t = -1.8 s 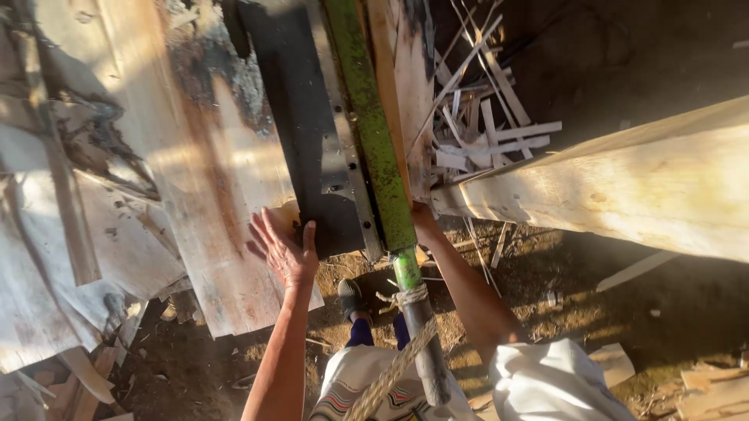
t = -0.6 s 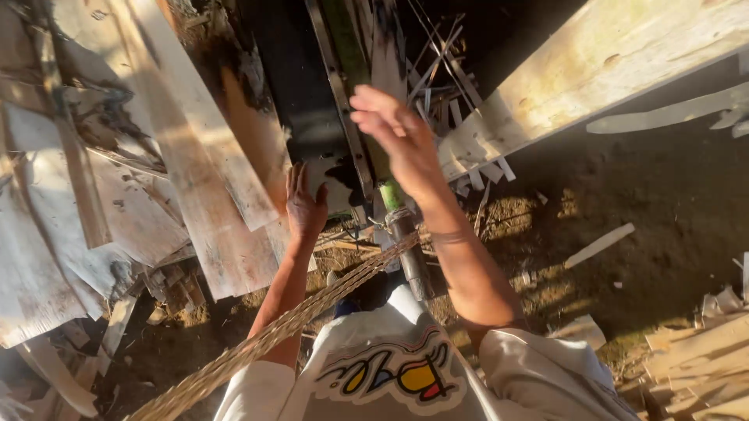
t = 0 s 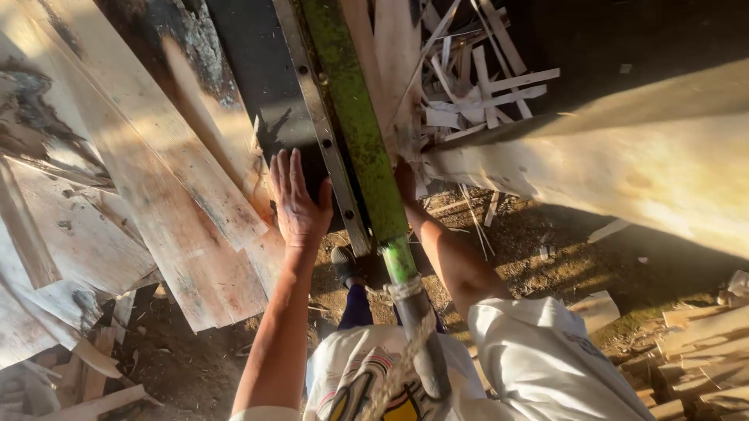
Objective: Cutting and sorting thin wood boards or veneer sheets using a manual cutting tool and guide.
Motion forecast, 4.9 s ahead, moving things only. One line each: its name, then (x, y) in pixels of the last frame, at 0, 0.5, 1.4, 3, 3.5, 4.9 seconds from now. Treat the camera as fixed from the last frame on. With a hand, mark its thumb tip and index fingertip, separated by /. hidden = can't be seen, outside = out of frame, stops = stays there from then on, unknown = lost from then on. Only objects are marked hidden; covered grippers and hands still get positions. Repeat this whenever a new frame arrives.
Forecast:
long narrow veneer strip with dark knot: hidden hidden (367, 59) (113, 164) stops
wide pale veneer sheet: (398, 76) (398, 76) hidden (408, 68) outside (404, 248)
left hand: (329, 181)/(294, 151) (332, 180)/(298, 151) (335, 185)/(301, 155) (341, 181)/(301, 152) (339, 172)/(301, 143) (432, 174)/(428, 177)
right hand: (382, 170)/(389, 164) (382, 147)/(376, 152) (371, 226)/(365, 208) (416, 141)/(410, 141) (453, 27)/(446, 37) (476, 357)/(475, 367)

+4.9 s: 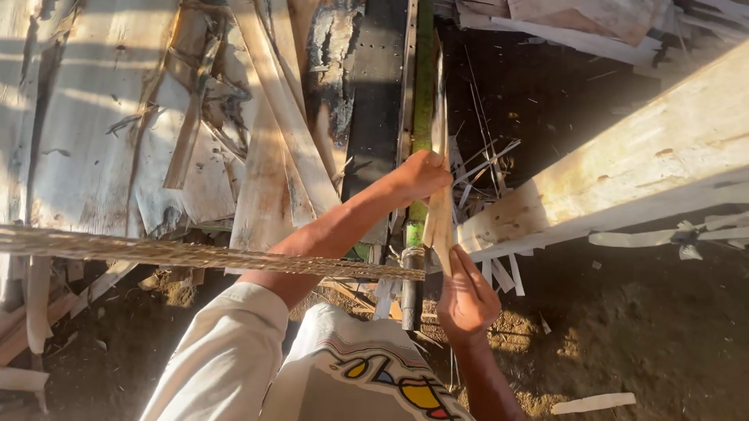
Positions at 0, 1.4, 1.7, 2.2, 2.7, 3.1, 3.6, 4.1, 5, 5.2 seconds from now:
green cutter lever with metal handle: (421, 129) (421, 129) (421, 129) (421, 129) (421, 129) (421, 129) (421, 129) (421, 129) (412, 155) (412, 163)
long narrow veneer strip with dark knot: (284, 105) (284, 105) (284, 105) (278, 93) (294, 140) (309, 136) (237, 198) (256, 189) (192, 201) (162, 185)
wide pale veneer sheet: (440, 164) (19, 176) (44, 132) stops
left hand: (452, 179)/(449, 184) (123, 194)/(97, 174) (289, 226)/(293, 224) (298, 225)/(296, 218) (316, 179)/(320, 173) (305, 183)/(303, 179) (174, 249)/(192, 239) (205, 230)/(223, 237) (119, 225)/(134, 223) (96, 196)/(109, 191)
right hand: (450, 264)/(451, 255) (490, 220)/(481, 219) (337, 232)/(353, 217) (342, 204)/(344, 198) (352, 275)/(350, 259) (324, 285)/(324, 273) (338, 264)/(336, 259) (339, 255)/(337, 250) (379, 258)/(407, 209) (378, 258)/(407, 210)

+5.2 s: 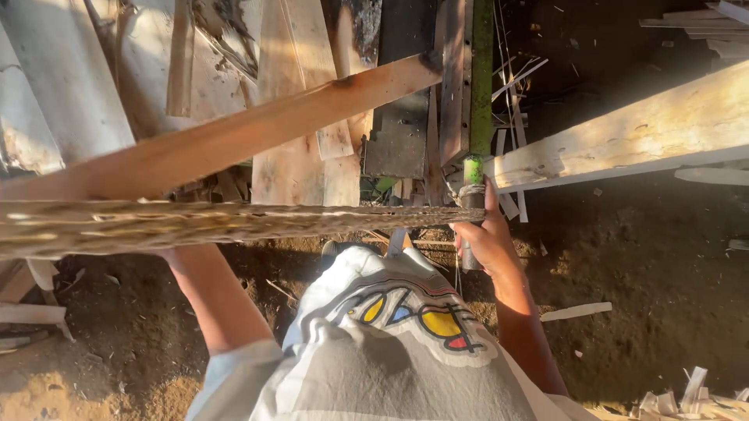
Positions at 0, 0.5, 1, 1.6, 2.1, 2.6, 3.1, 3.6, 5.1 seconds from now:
green cutter lever with metal handle: (480, 117) (472, 119) (474, 115) (494, 104) (455, 117) (475, 115) (478, 116) (476, 125) (465, 119)
long narrow veneer strip with dark knot: (187, 154) (215, 96) (244, 86) (242, 100) (213, 81) (366, 84) (412, 101) (406, 110) (405, 75)
left hand: (118, 175)/(126, 166) (205, 97)/(195, 99) (257, 91)/(247, 91) (269, 101)/(257, 97) (263, 90)/(242, 85) (366, 125)/(362, 111) (387, 222)/(398, 223) (396, 202)/(386, 172) (398, 156)/(386, 122)
right hand: (455, 225)/(480, 172) (450, 224)/(477, 186) (455, 223)/(477, 174) (473, 218)/(500, 161) (441, 227)/(447, 197) (448, 238)/(457, 211) (448, 235)/(459, 200) (454, 232)/(460, 197) (446, 233)/(457, 197)

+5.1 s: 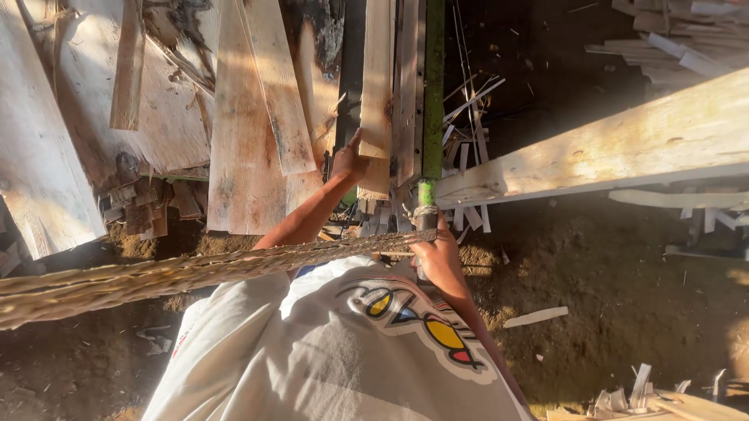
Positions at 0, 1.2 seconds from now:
right hand: (412, 241)/(424, 205) (415, 256)/(426, 218)

